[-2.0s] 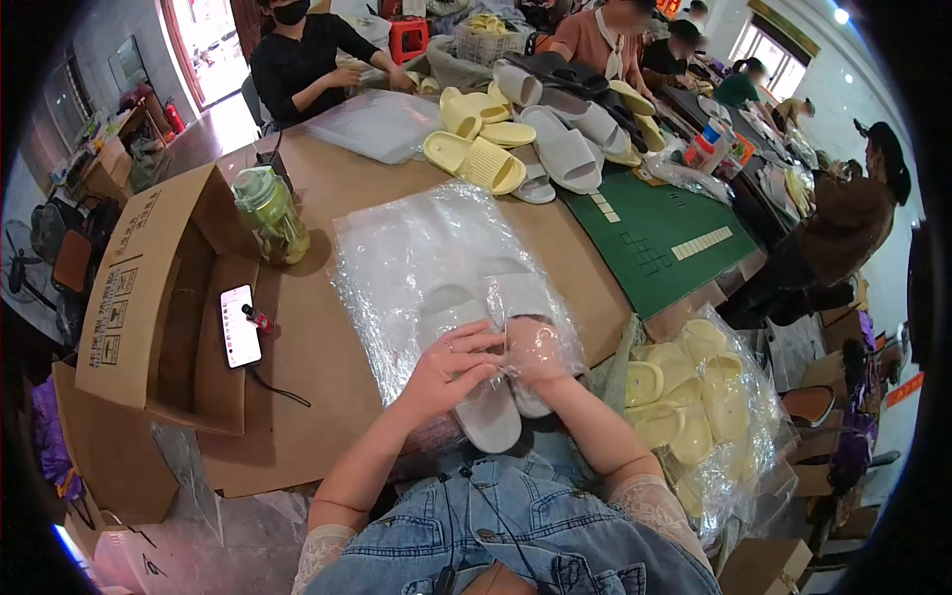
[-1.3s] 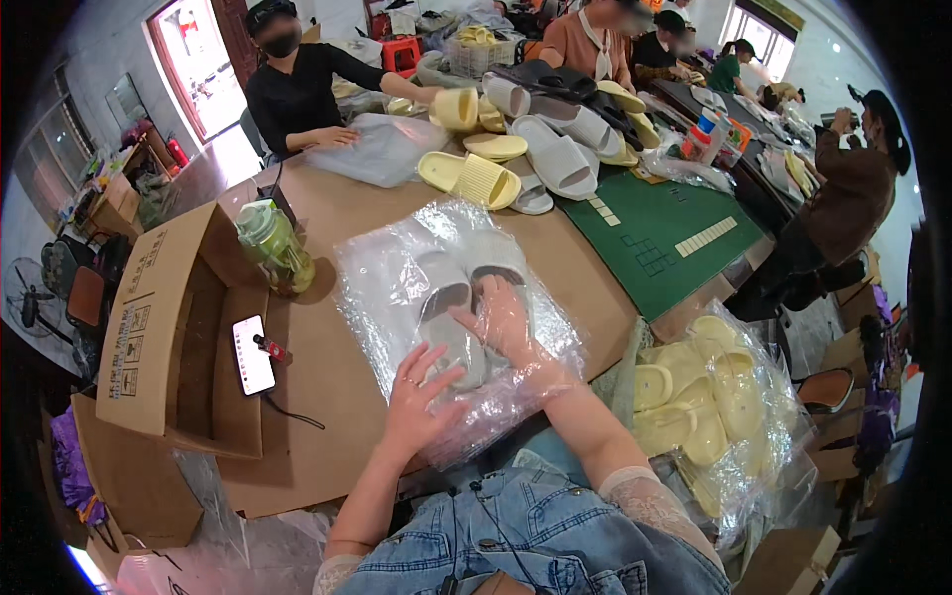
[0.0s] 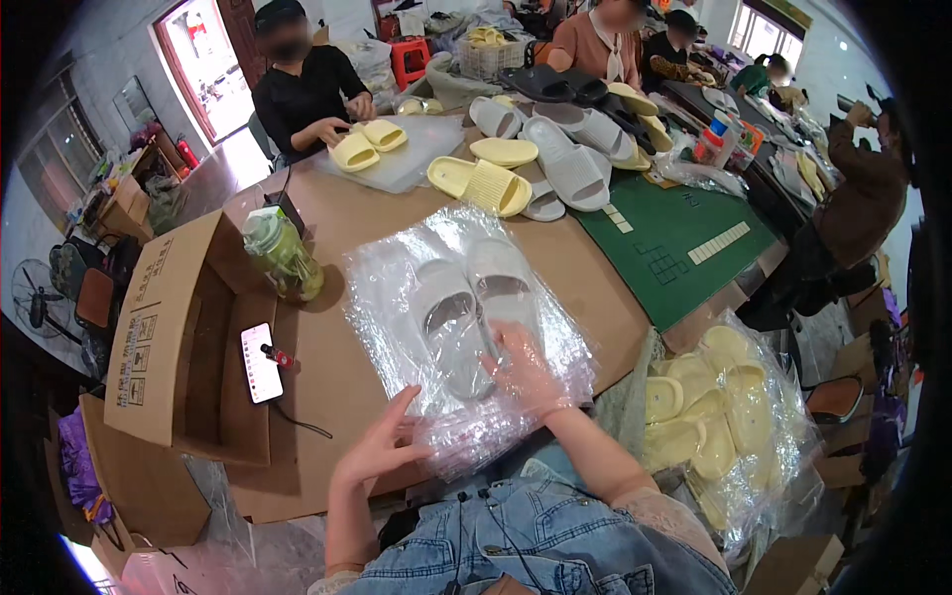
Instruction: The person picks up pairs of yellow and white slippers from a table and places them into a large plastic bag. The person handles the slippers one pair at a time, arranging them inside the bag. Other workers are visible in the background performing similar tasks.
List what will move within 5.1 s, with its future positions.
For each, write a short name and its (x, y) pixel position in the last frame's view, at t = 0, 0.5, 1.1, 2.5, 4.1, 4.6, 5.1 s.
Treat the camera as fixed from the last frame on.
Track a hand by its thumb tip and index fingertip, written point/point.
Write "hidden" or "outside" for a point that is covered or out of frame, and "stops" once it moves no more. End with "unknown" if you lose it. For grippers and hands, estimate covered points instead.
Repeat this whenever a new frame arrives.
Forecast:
pair of light grey slippers: (476, 312) (487, 310) (475, 307) (491, 333) (773, 487) (698, 498) (682, 499)
clear plastic bag: (469, 335) (472, 335) (464, 333) (468, 339) (765, 485) (700, 502) (687, 502)
large green sack of bagged slippers: (721, 431) (721, 431) (721, 431) (721, 431) (684, 429) (714, 444) (722, 442)
left hand: (431, 451)/(422, 398) (442, 334)/(414, 291) (435, 332)/(414, 301) (411, 321)/(396, 295) (605, 510)/(638, 502) (625, 518)/(644, 520) (617, 526)/(638, 521)
right hand: (484, 361)/(493, 322) (518, 367)/(521, 366) (454, 317)/(487, 298) (478, 333)/(489, 322) (738, 500)/(740, 486) (669, 530)/(669, 524) (668, 544)/(660, 538)

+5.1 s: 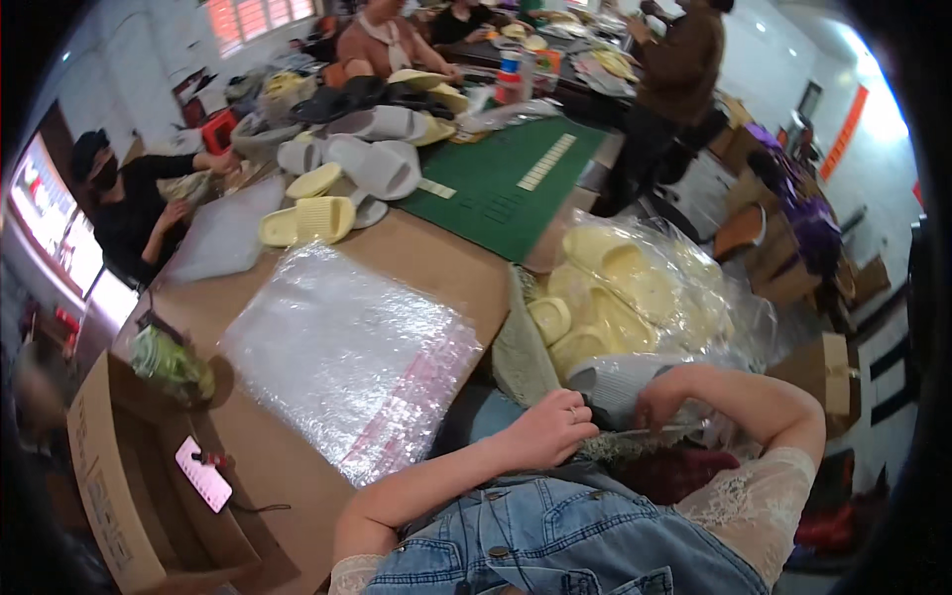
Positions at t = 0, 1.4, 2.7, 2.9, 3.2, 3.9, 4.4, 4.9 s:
pair of light grey ribbed slippers: (376, 164) (384, 146) (421, 307) (419, 305) (394, 255) (377, 306) (431, 301) (516, 330)
left hand: (577, 445)/(592, 429) (370, 393)/(345, 368) (365, 383)/(344, 362) (362, 383)/(341, 362) (366, 384)/(345, 361) (367, 384)/(343, 359) (391, 409)/(368, 375) (362, 385)/(361, 371)
right hand: (647, 431)/(637, 431) (397, 192)/(399, 187) (435, 305)/(406, 287) (434, 289)/(419, 277) (403, 232)/(419, 232) (377, 301)/(394, 295) (448, 290)/(454, 290) (528, 308)/(503, 300)

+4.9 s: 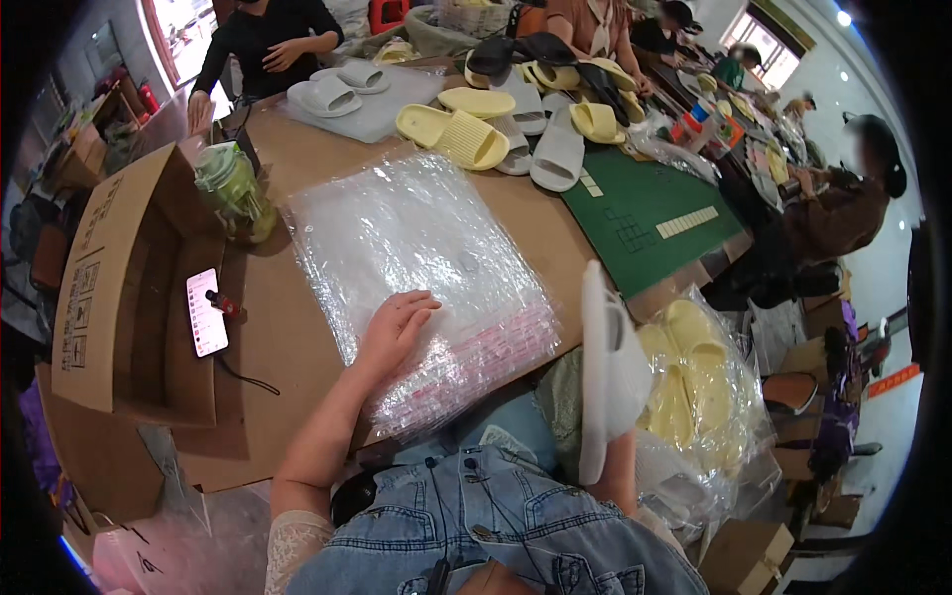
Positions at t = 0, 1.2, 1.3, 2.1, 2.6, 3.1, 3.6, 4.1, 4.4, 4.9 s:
pair of light grey ribbed slippers: (610, 369) (515, 352) (515, 352) (468, 331) (429, 253) (437, 250) (440, 253) (442, 254) (443, 261) (435, 259)
left hand: (429, 321)/(435, 306) (434, 302)/(444, 271) (437, 304)/(447, 273) (494, 353)/(510, 320) (475, 355)/(497, 320) (465, 358)/(490, 326) (460, 353)/(481, 322) (400, 296)/(393, 256) stops
right hand: (622, 352)/(603, 329) (523, 372)/(530, 366) (523, 371)/(531, 364) (485, 337)/(493, 328) (429, 260)/(452, 252) (437, 263)/(443, 252) (436, 251)/(447, 248) (456, 321)/(461, 288) (511, 375)/(500, 377) (436, 269)/(462, 260)

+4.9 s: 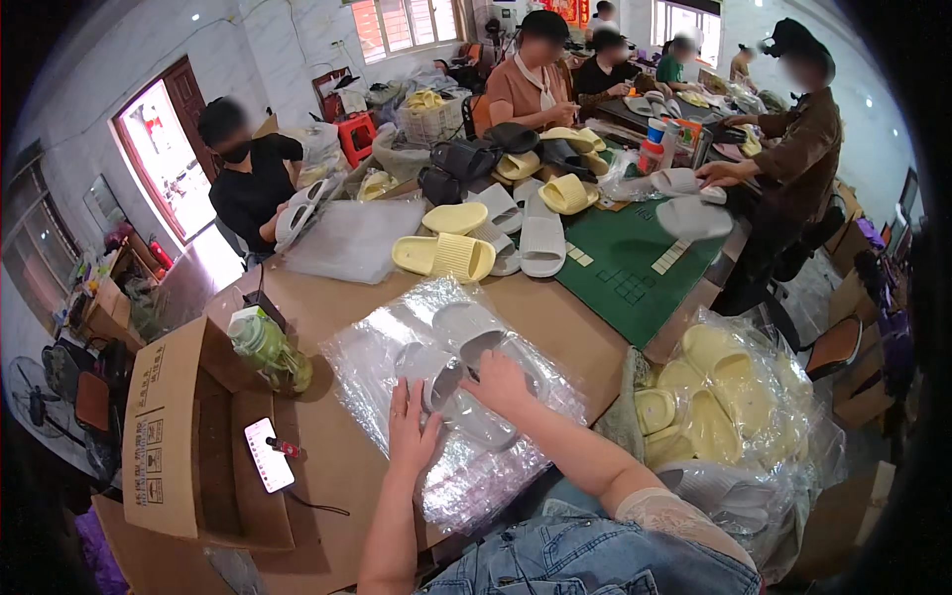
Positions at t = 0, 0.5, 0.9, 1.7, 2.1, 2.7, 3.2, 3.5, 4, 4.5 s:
pair of light grey ribbed slippers: (461, 372) (467, 373) (470, 372) (471, 371) (476, 377) (470, 380) (478, 376) (484, 372) (464, 379) (475, 372)
left hand: (436, 416)/(418, 382) (436, 416)/(418, 381) (435, 417)/(417, 381) (435, 415)/(418, 381) (424, 411)/(405, 379) (444, 418)/(409, 387) (451, 419)/(413, 387) (457, 418)/(419, 386) (448, 429)/(409, 403) (421, 410)/(394, 386)
right hand: (464, 381)/(486, 366) (466, 379)/(482, 369) (465, 381)/(481, 370) (466, 378)/(478, 366) (468, 381)/(476, 374) (478, 389)/(489, 381) (483, 386)/(498, 379) (504, 393)/(511, 385) (482, 403)/(493, 393) (491, 426)/(505, 411)

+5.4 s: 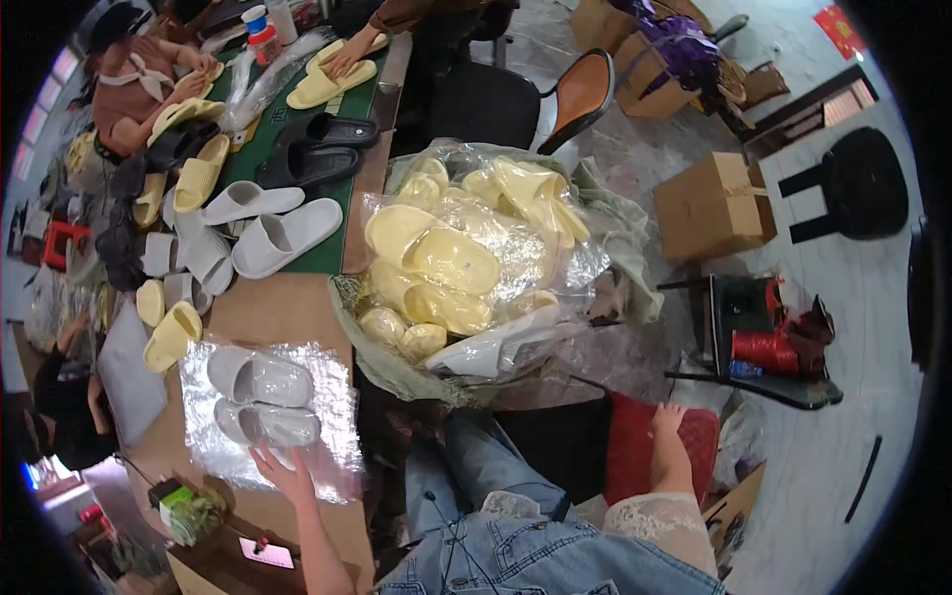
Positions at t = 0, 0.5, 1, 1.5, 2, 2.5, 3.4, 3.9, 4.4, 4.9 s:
large green sack of bagged slippers: (469, 275) (469, 275) (469, 275) (469, 275) (469, 275) (469, 275) (474, 271) (487, 264) (481, 271) (471, 280)
red padded chair: (657, 449) hidden hidden hidden hidden (680, 441) stops
left hand: (292, 450)/(258, 442) (272, 442)/(241, 452) (297, 446)/(270, 456) (306, 444)/(274, 451) (312, 452)/(277, 461) (327, 437)/(298, 417) (447, 386)/(450, 380) (447, 413)/(455, 403) (466, 412)/(472, 406) (509, 421)/(507, 416)
right hand: (651, 434)/(662, 403) (516, 420)/(521, 414) (272, 409)/(264, 381) (276, 414)/(273, 385) (272, 416)/(269, 401) (498, 327)/(498, 322) (578, 214)/(573, 219) (592, 178)/(580, 187) (591, 223)/(583, 221) (584, 277)/(585, 270)

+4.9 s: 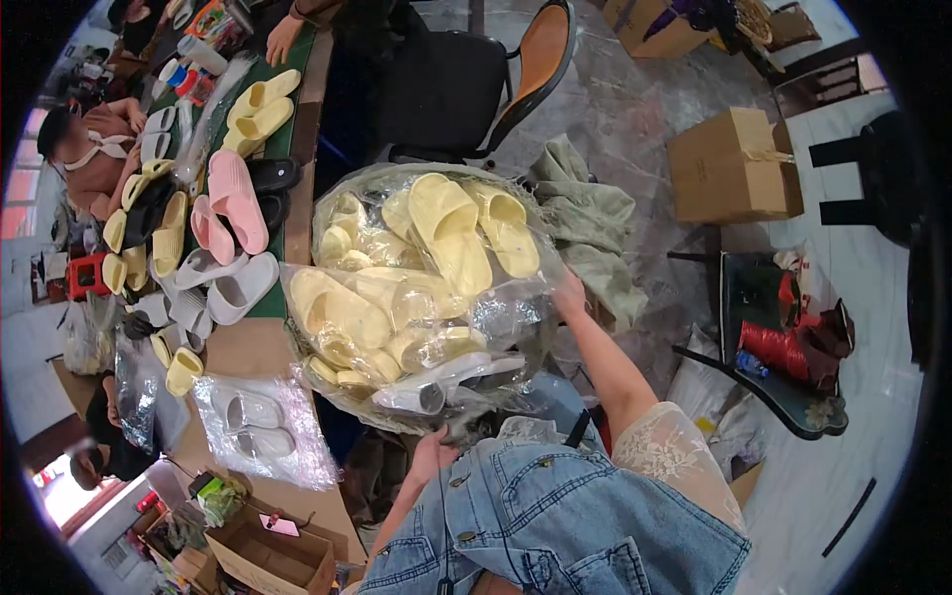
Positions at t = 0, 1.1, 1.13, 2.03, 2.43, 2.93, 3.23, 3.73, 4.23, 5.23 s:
large green sack of bagged slippers: (421, 295) (417, 302) (417, 301) (406, 298) stops
black chair draped with green sacking: (583, 231) (583, 231) (583, 231) (583, 231) (583, 231) (583, 231) (573, 252) (583, 243) (623, 254) (634, 246)
left hand: (449, 437)/(454, 428) (435, 437)/(436, 425) (434, 437)/(434, 425) (410, 418)/(428, 415) (419, 401)/(433, 405) (428, 404)/(429, 403) (426, 406)/(428, 403) (425, 413)/(424, 406) (419, 409)/(422, 406) (466, 418)/(461, 415)
right hand: (549, 280)/(554, 269) (509, 354)/(530, 336) (515, 354)/(534, 337) (466, 384)/(467, 379) (423, 431)/(423, 419) (479, 400)/(467, 391) (505, 330)/(501, 336) (539, 319)/(547, 328) (642, 343)/(643, 352) (393, 180)/(395, 164)

